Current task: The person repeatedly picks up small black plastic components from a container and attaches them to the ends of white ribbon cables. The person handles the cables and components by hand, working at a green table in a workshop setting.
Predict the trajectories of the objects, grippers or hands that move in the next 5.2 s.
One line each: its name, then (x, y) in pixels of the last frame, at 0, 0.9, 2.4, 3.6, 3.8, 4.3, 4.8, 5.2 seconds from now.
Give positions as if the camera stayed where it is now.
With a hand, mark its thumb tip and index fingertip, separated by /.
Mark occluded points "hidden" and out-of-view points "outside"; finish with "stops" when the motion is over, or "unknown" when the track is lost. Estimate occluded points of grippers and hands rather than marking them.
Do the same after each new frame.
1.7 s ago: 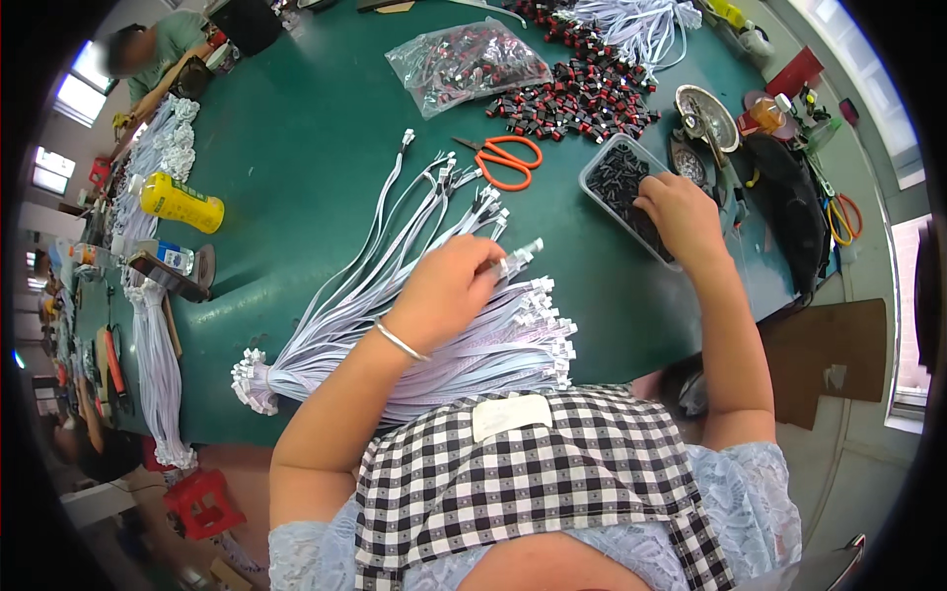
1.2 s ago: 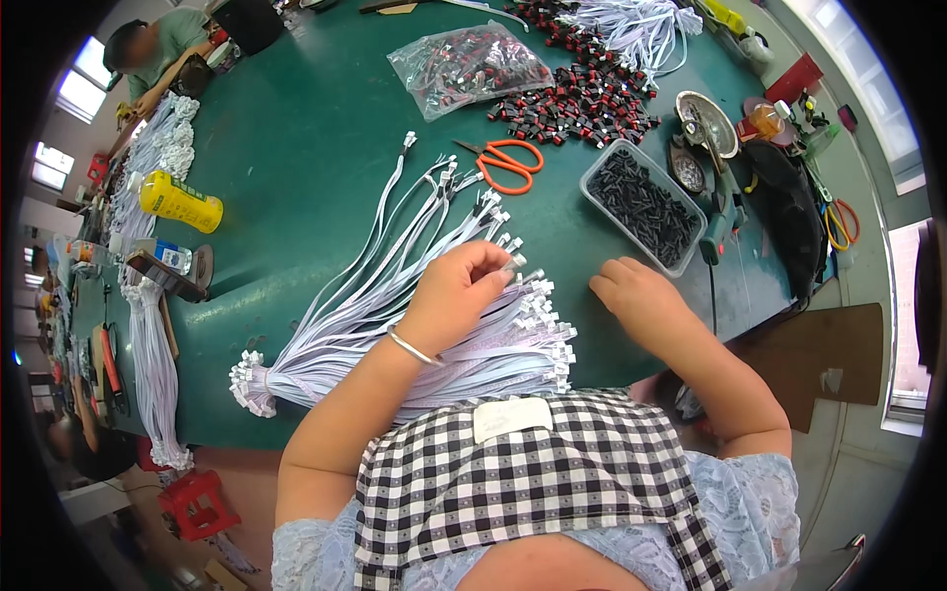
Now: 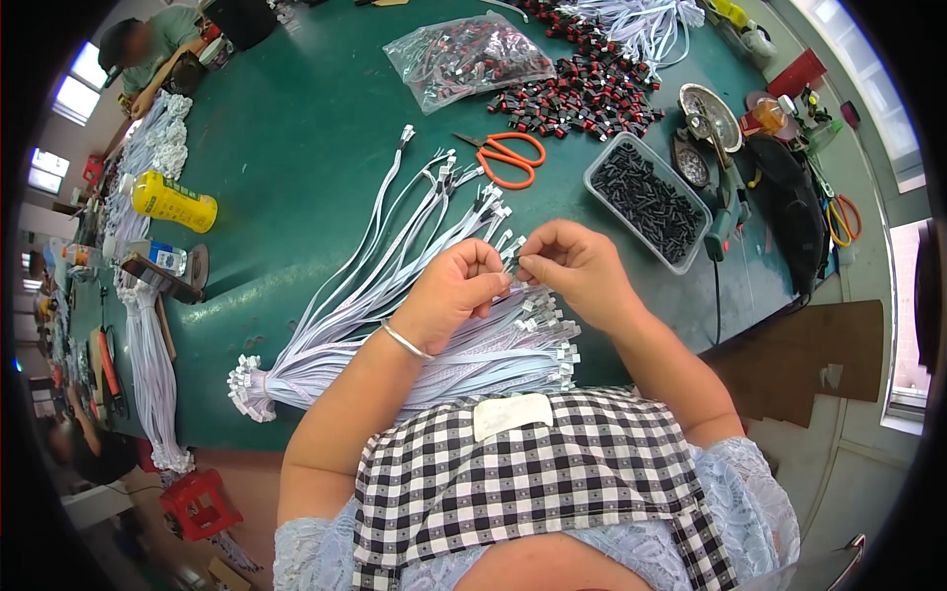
white ribbon cable: hidden hidden (495, 253) (518, 258) (519, 263) stops
small black plastic sleeve: hidden hidden hidden hidden (573, 253) (529, 254) (520, 253) (520, 252)
left hand: (509, 280)/(500, 272) (506, 308)/(509, 284) (474, 287)/(474, 272) (505, 266)/(506, 260) (513, 274)/(509, 267) (506, 262)/(504, 260) (505, 264)/(504, 263) (505, 262)/(498, 257)
right hand: (524, 264)/(524, 255) (536, 281)/(534, 272) (639, 220)/(646, 213) (609, 282)/(603, 274) (585, 260)/(580, 247) (537, 263)/(534, 252) (528, 259)/(528, 248) (528, 257)/(528, 248)

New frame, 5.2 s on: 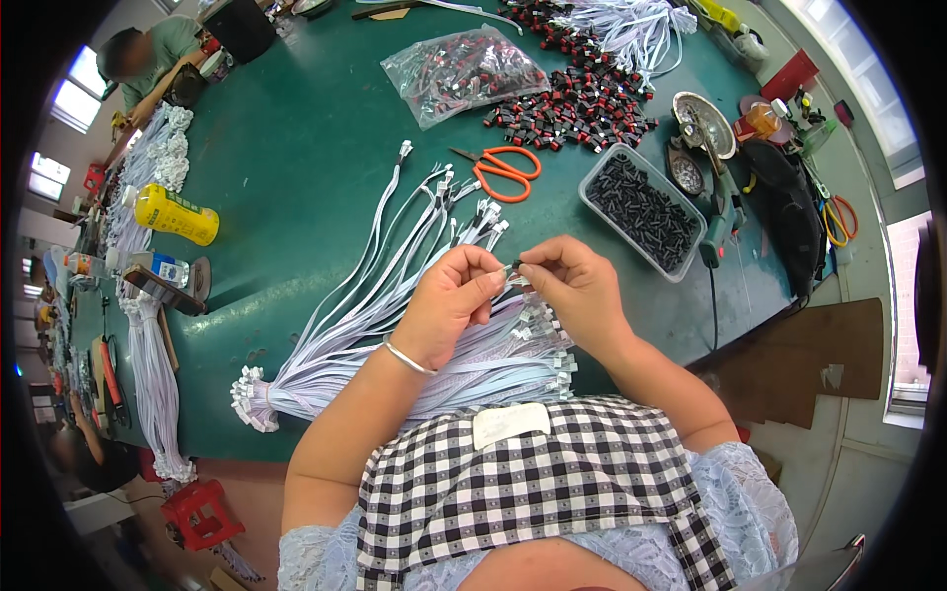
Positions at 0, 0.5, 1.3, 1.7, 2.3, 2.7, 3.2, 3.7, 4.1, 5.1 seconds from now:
white ribbon cable: (509, 276) (509, 278) (509, 278) (510, 279) (509, 295) (444, 175) hidden hidden hidden hidden
white ribbon cable: hidden hidden hidden hidden hidden hidden hidden (477, 243) (505, 271) (498, 268)
left hand: (502, 275)/(496, 270) (500, 275)/(497, 270) (503, 275)/(497, 270) (508, 289)/(507, 273) (512, 299)/(504, 266) (438, 190)/(425, 181) (487, 269)/(474, 261) (492, 256)/(506, 243) (502, 284)/(508, 271) (498, 278)/(500, 270)
right hand: (525, 269)/(525, 260) (525, 273)/(523, 263) (523, 267)/(521, 259) (527, 273)/(524, 263) (524, 293)/(513, 281) (633, 210)/(630, 191) (643, 224)/(644, 218) (649, 219)/(648, 218) (644, 224)/(643, 218) (594, 247)/(589, 239)

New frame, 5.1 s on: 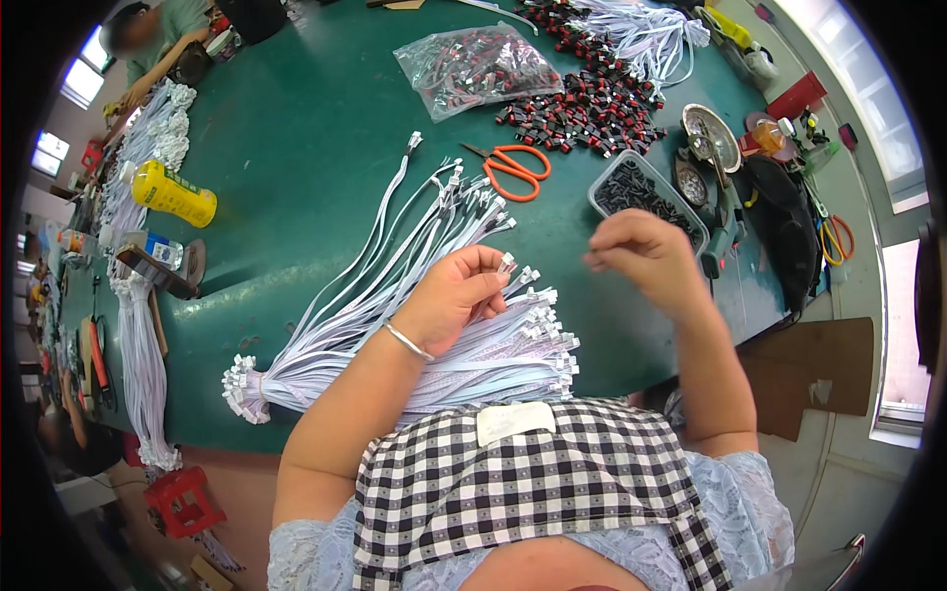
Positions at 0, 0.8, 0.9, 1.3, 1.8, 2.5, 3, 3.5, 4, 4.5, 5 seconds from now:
white ribbon cable: (505, 266) (505, 268) (505, 268) (508, 272) (501, 285) hidden hidden hidden hidden hidden hidden
white ribbon cable: hidden hidden hidden hidden hidden (511, 284) (498, 267) (512, 270) stops
small black plastic sleeve: (587, 257) (523, 264) (523, 264) (519, 271) hidden hidden hidden hidden hidden hidden hidden
small black plastic sleeve: hidden hidden hidden hidden hidden hidden hidden hidden hidden (528, 242) (534, 263)
left hand: (503, 276)/(505, 268) (506, 276)/(508, 267) (506, 276)/(508, 267) (509, 282)/(510, 271) (490, 290)/(493, 265) (468, 263)/(472, 246) (460, 294)/(475, 276) (514, 277)/(517, 265) (507, 278)/(512, 268) stops
right hand: (601, 251)/(597, 243) (529, 260)/(525, 256) (529, 261)/(523, 258) (530, 275)/(525, 261) (513, 290)/(505, 250) (649, 247)/(650, 234) (653, 229)/(647, 224) (627, 261)/(626, 255) (597, 287)/(591, 281) (535, 245)/(527, 233) (542, 267)/(538, 255)

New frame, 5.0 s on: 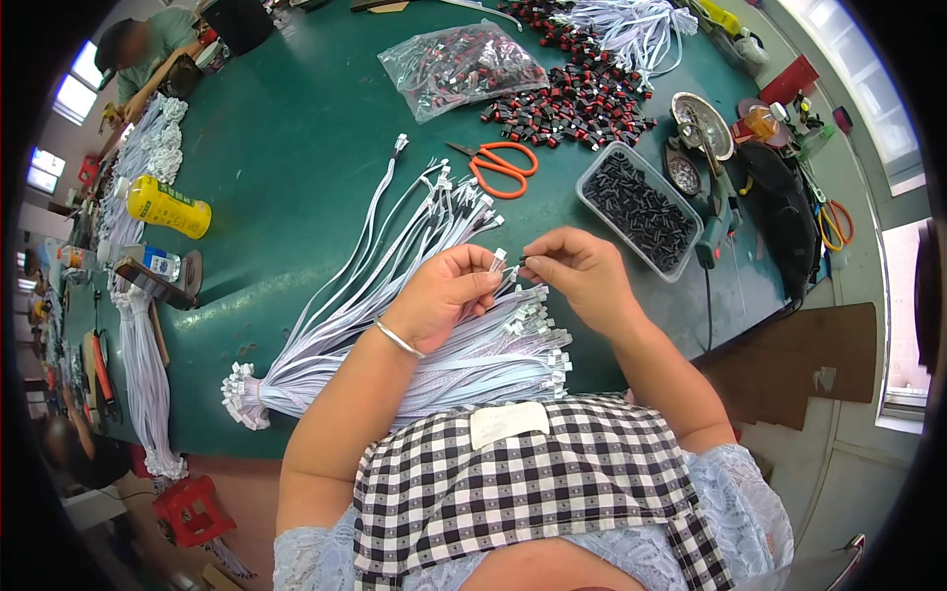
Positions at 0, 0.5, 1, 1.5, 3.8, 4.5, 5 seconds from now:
right hand: (531, 264)/(527, 252) (522, 266)/(520, 257) (522, 264)/(517, 255) (521, 271)/(518, 259) (597, 287)/(589, 280) (574, 318)/(570, 311) (569, 315)/(571, 308)

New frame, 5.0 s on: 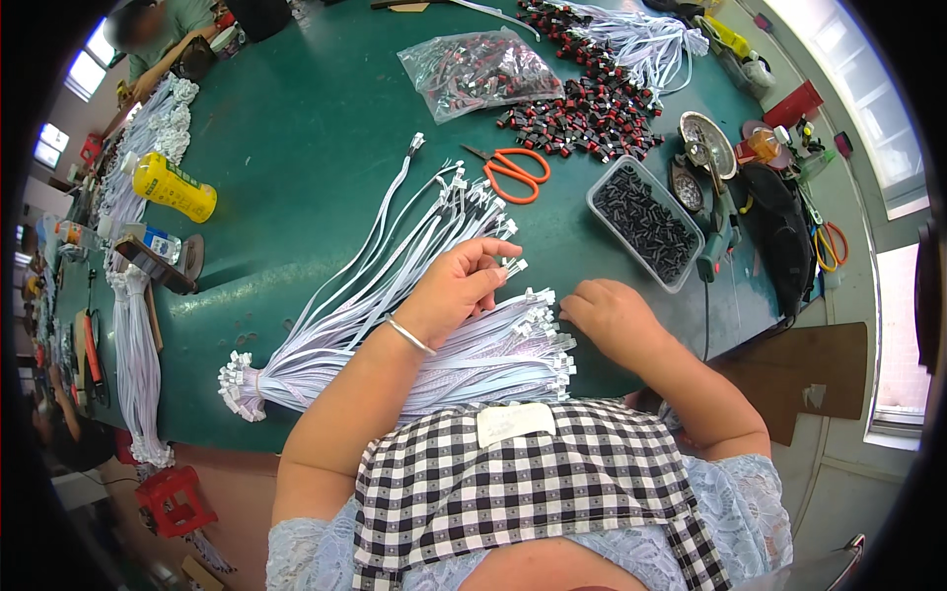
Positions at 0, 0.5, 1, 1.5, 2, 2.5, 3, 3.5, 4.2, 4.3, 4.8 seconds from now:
white ribbon cable: (512, 269) (516, 273) (518, 275) (516, 277) (501, 280) (506, 250) stops
left hand: (504, 274)/(517, 259) (508, 278)/(518, 259) (509, 279)/(516, 272) (508, 285)/(515, 271) (496, 288)/(500, 256) (497, 278)/(487, 267) (503, 286)/(502, 277) (508, 281)/(511, 275) (508, 285)/(500, 280) stops
right hand: (572, 320)/(574, 314) (546, 263)/(537, 253) (532, 266)/(528, 253) (531, 270)/(526, 264) (519, 278)/(512, 272) (644, 231)/(649, 219) (650, 242)/(651, 234) (645, 241)/(644, 238) (533, 268)/(528, 255) stops

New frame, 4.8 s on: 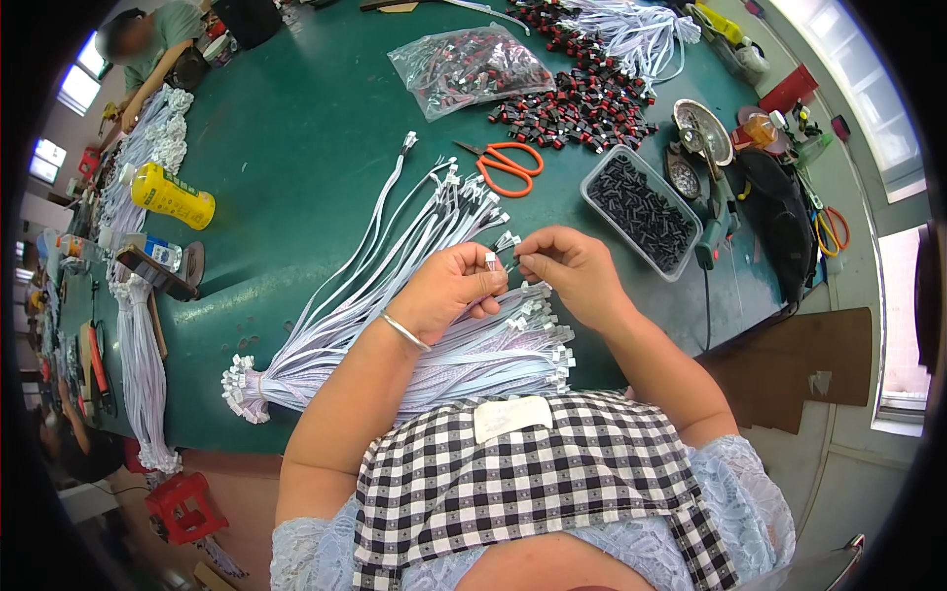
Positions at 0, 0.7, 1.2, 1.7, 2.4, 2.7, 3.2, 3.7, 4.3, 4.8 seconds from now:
white ribbon cable: (491, 264) (493, 263) (494, 264) (501, 276) (455, 208) hidden hidden hidden hidden hidden
white ribbon cable: hidden hidden hidden hidden hidden hidden (502, 261) (525, 269) stops
left hand: (504, 276)/(499, 273) (505, 277)/(500, 273) (505, 279)/(501, 273) (493, 286)/(497, 261) (470, 247)/(462, 241) (500, 295)/(498, 282) (498, 276)/(500, 264) (517, 273)/(521, 268) (508, 269)/(512, 262) (512, 270)/(512, 269)
right hand: (524, 262)/(518, 250) (521, 265)/(516, 254) (523, 269)/(518, 260) (520, 276)/(513, 254) (618, 204)/(617, 186) (643, 227)/(643, 213) (649, 216)/(644, 210) (596, 291)/(594, 284) (544, 255)/(536, 249) (536, 255)/(528, 246)

